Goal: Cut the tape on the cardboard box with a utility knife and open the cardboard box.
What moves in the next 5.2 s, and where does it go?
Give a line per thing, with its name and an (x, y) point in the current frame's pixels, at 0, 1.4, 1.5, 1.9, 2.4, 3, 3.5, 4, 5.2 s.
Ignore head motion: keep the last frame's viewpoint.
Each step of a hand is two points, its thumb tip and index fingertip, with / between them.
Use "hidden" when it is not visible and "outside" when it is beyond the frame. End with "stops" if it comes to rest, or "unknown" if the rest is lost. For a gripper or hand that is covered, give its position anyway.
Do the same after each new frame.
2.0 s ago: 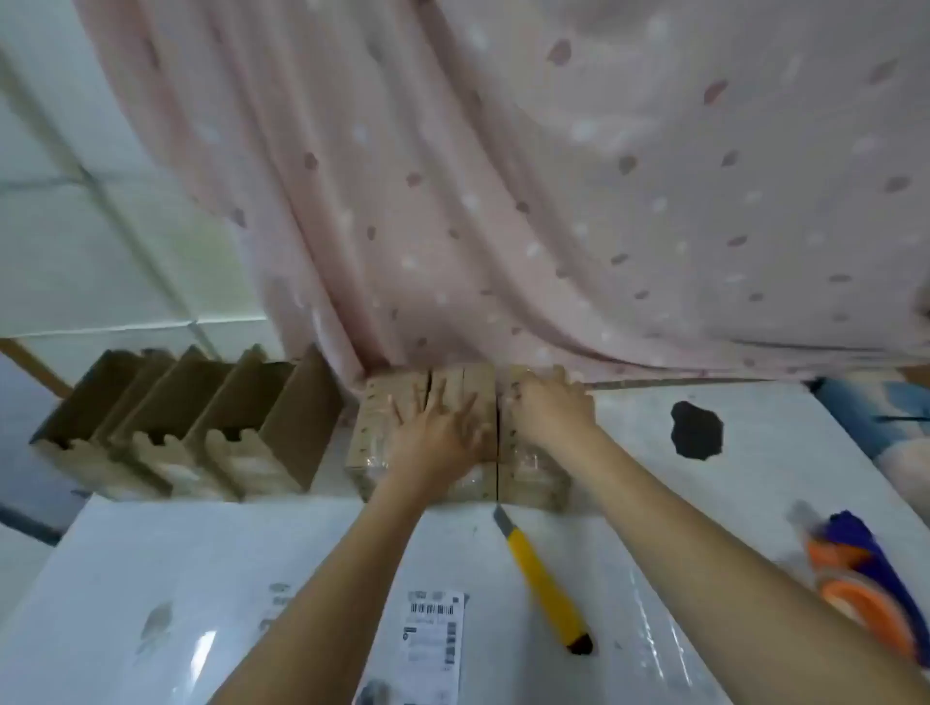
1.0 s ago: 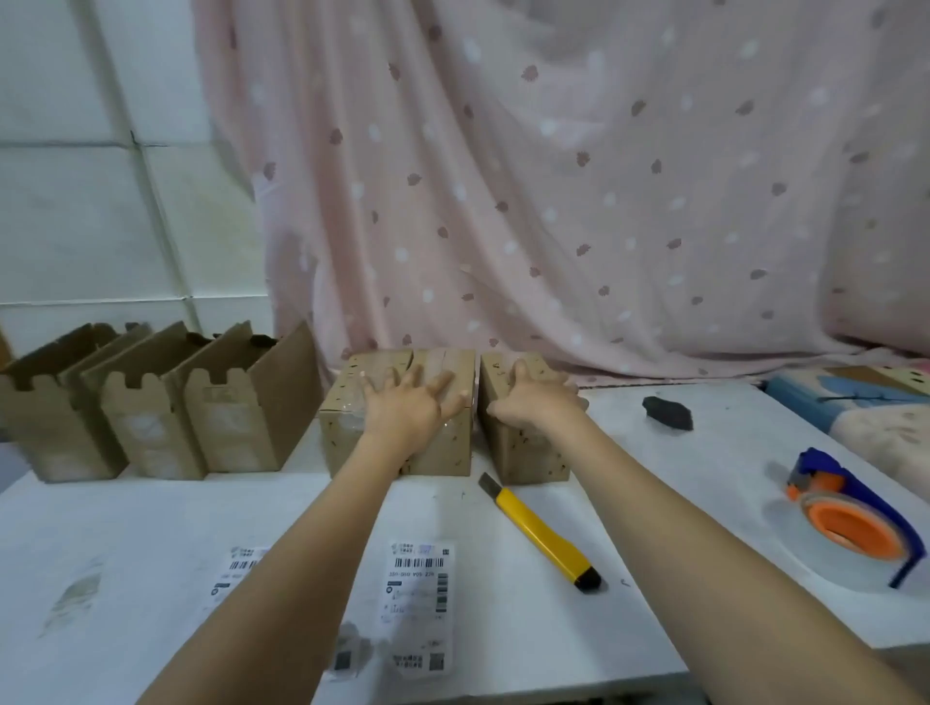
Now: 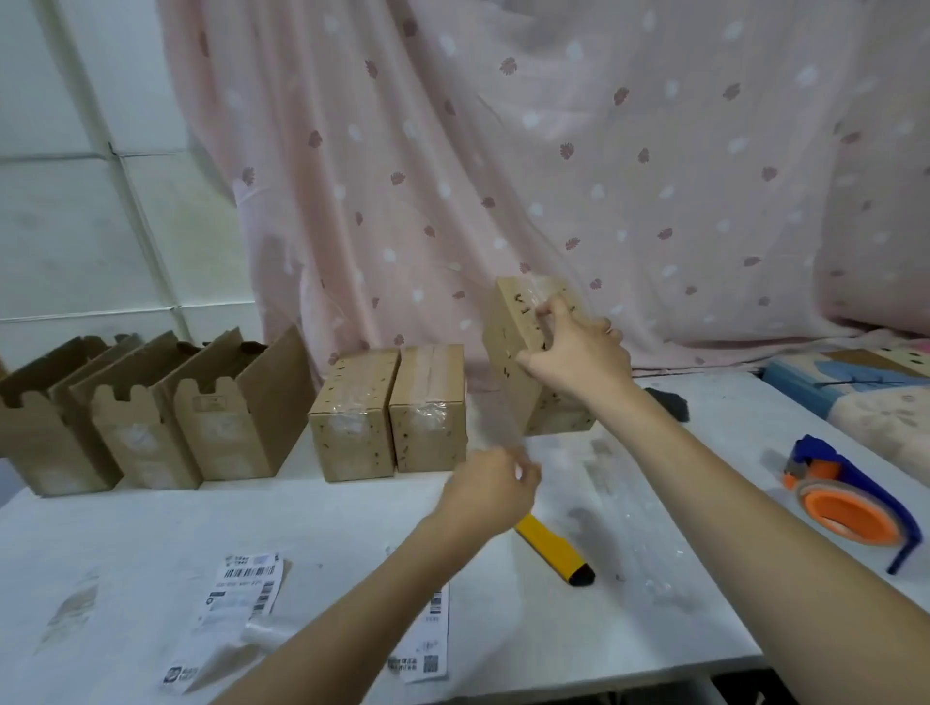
taped brown cardboard box: (538, 359) (506, 494) (500, 496) (499, 492) (509, 497) (508, 490) stops
yellow utility knife: (549, 547) (426, 388) (445, 390) (472, 397) (576, 372) (664, 460) (687, 484) (682, 497) (682, 498)
left hand: (529, 458)/(526, 471) (405, 370)/(426, 385) (424, 372)/(449, 387) (451, 395)/(465, 390) (517, 402)/(532, 399) (572, 509)/(542, 410) (575, 510)/(544, 416) (573, 509)/(542, 414) (571, 498)/(534, 437)
right hand: (526, 355)/(544, 318) (534, 507)/(504, 416) (534, 517)/(492, 429) (515, 472)/(494, 406) (572, 358)/(557, 374) (642, 433)/(630, 452) (655, 460)/(644, 484) (647, 475)/(636, 497) (646, 474)/(633, 497)

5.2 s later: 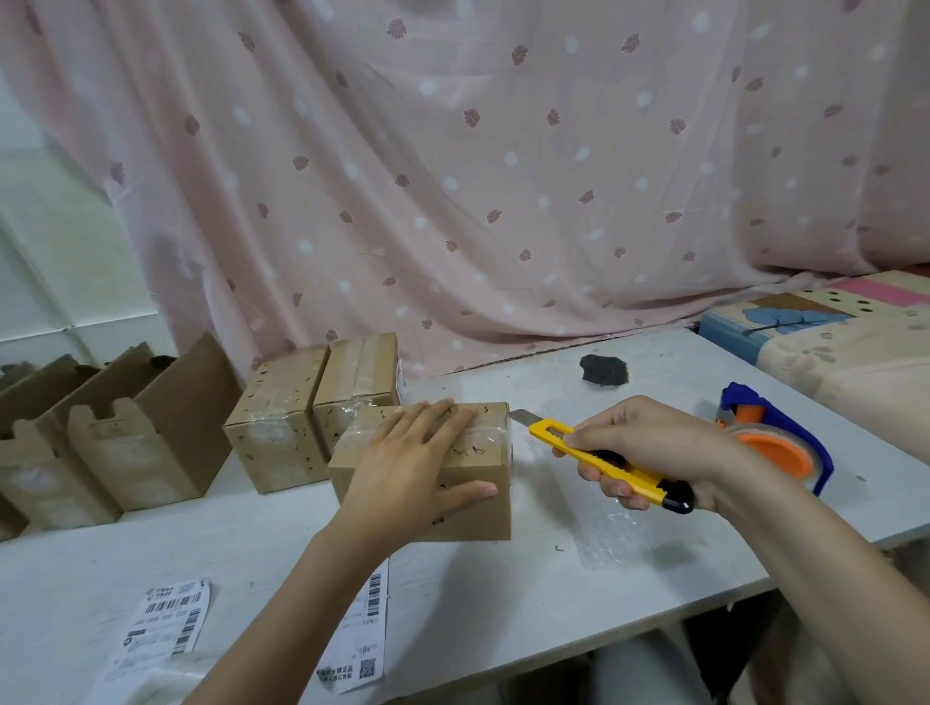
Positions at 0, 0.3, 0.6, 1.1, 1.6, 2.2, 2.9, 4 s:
taped brown cardboard box: (433, 474) (434, 473) (434, 473) (425, 479) (419, 487) (425, 485) (425, 482) (467, 508)
yellow utility knife: (604, 462) (595, 460) (593, 438) (410, 397) (412, 409) (408, 413) (461, 409) (511, 410)
left hand: (497, 478)/(464, 419) (497, 476)/(465, 419) (476, 453)/(444, 395) (356, 442)/(368, 455) (353, 447)/(365, 473) (359, 445)/(368, 479) (359, 448)/(353, 483) (391, 428)/(379, 400)
right hand: (566, 443)/(557, 468) (558, 441)/(549, 467) (556, 414)/(555, 441) (407, 395)/(412, 402) (404, 406)/(399, 401) (405, 413)/(400, 411) (454, 413)/(447, 412) (467, 391)/(469, 389)

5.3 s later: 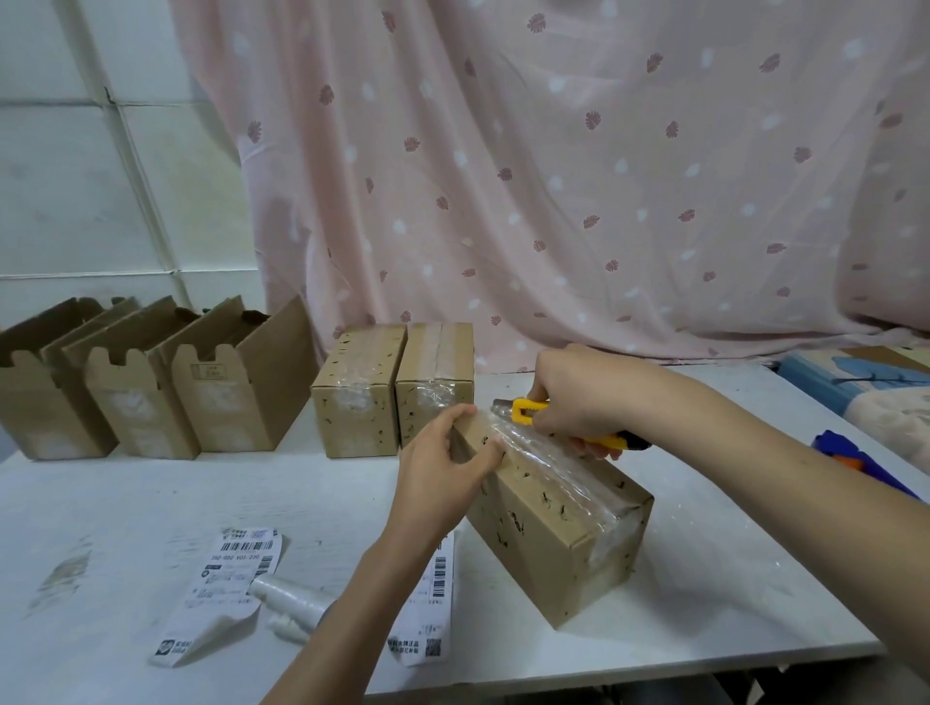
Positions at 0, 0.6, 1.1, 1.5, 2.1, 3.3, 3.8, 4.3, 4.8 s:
taped brown cardboard box: (552, 516) (551, 512) (557, 514) (554, 511) (557, 505) (569, 490) (569, 489) (569, 490) (570, 500)
yellow utility knife: (573, 426) (615, 447) (607, 448) (684, 463) (666, 466) (689, 474) (703, 484) (719, 472) (666, 405)
left hand: (499, 434)/(478, 403) (501, 433)/(477, 402) (504, 434)/(480, 401) (501, 433)/(481, 402) (504, 423)/(484, 398) (600, 524)/(552, 423) (603, 526)/(554, 423) (596, 528)/(552, 419) (575, 545)/(586, 464)
right hand: (555, 410)/(563, 419) (587, 435)/(601, 456) (583, 434)/(606, 455) (632, 455)/(653, 478) (622, 454)/(645, 475) (651, 464)/(683, 481) (661, 476)/(693, 495) (666, 465)/(705, 486) (635, 382)/(642, 409)

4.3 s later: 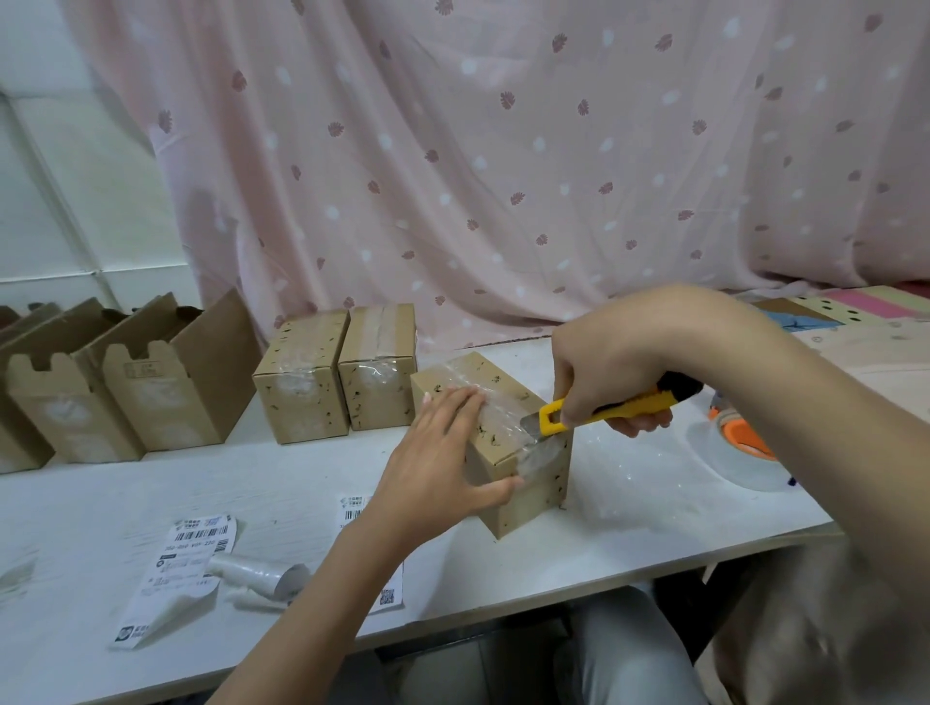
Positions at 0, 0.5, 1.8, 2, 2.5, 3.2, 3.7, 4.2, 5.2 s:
taped brown cardboard box: (500, 443) (499, 451) (492, 437) (487, 441) (483, 442) (478, 439) (481, 450) (464, 437) (474, 428)
yellow utility knife: (613, 408) (577, 359) (578, 376) (551, 391) (542, 398) (547, 388) (570, 389) (537, 403) (595, 468)
left hand: (524, 473)/(483, 383) (504, 489)/(512, 418) (491, 400)/(467, 378) (480, 399)/(452, 393) (454, 383)/(449, 394) (466, 384)/(461, 370) (456, 389)/(471, 380) (427, 393)/(421, 423) (446, 477)/(481, 396)
right hand: (570, 408)/(605, 422) (549, 341)/(559, 365) (535, 363)/(550, 373) (513, 380)/(540, 377) (501, 379)/(527, 385) (513, 360)/(523, 378) (532, 363)/(531, 364) (512, 379)/(508, 368) (550, 429)/(537, 430)

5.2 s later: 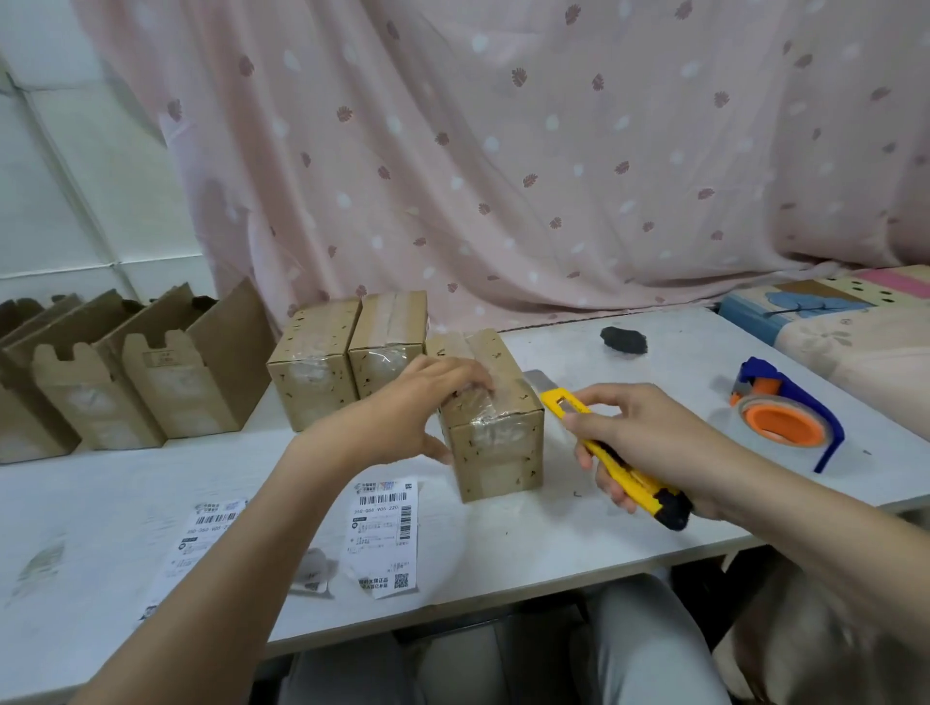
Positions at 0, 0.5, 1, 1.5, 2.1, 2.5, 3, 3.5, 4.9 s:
yellow utility knife: (610, 454) (584, 440) (584, 446) (575, 444) (562, 435) (568, 434) (558, 431) (561, 429) (639, 443)
left hand: (458, 463)/(493, 382) (472, 456)/(498, 375) (481, 455)/(503, 369) (484, 459)/(505, 376) (487, 458)/(502, 376) stops
right hand: (564, 414)/(550, 415) (566, 440)/(530, 396) (570, 452)/(538, 414) (564, 449)/(535, 419) (554, 432)/(529, 403) (562, 433)/(533, 410) (551, 428)/(536, 415) (559, 424)/(546, 413) (594, 398)/(615, 440)

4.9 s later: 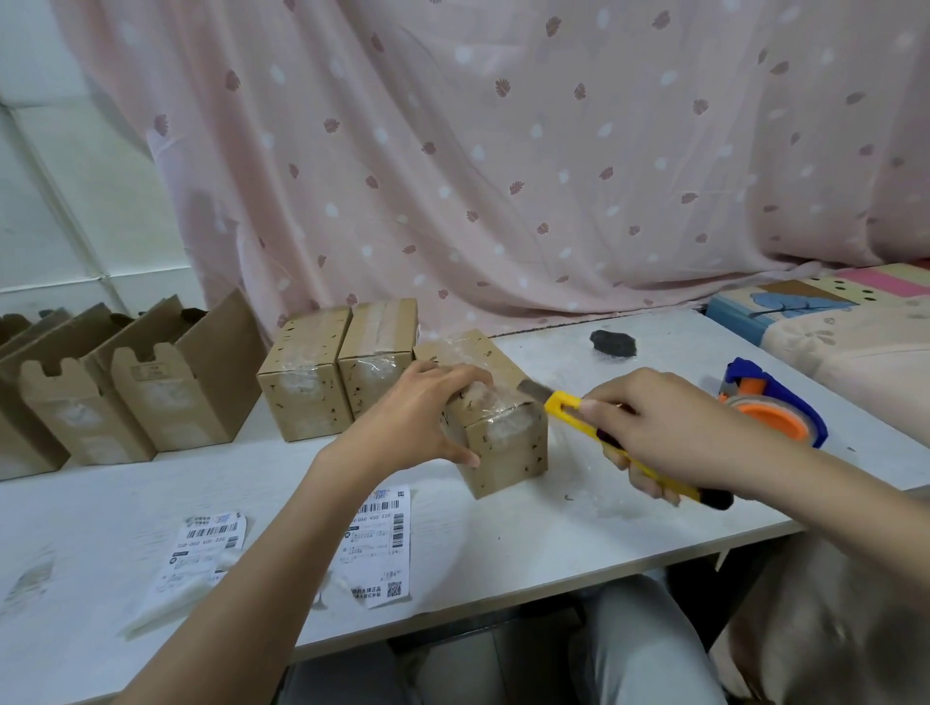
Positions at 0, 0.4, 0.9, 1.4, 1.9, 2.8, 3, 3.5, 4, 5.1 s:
yellow utility knife: (625, 446) (625, 478) (622, 482) (624, 480) (614, 468) (599, 472) (600, 473) (591, 484) (596, 463) (572, 356)
left hand: (482, 461)/(491, 380) (497, 462)/(504, 383) (497, 463)/(505, 382) (497, 463)/(504, 383) (498, 463)/(504, 381) (497, 468)/(508, 387) (500, 467)/(512, 384) (497, 466)/(501, 379) (494, 469)/(497, 374) (439, 367)/(452, 354)
right hand: (580, 403)/(601, 444) (582, 441)/(565, 466) (580, 451)/(565, 474) (578, 444)/(564, 471) (567, 432)/(553, 456) (551, 439)/(542, 466) (552, 442)/(541, 468) (543, 452)/(537, 482) (542, 435)/(537, 468) (528, 346)/(559, 353)

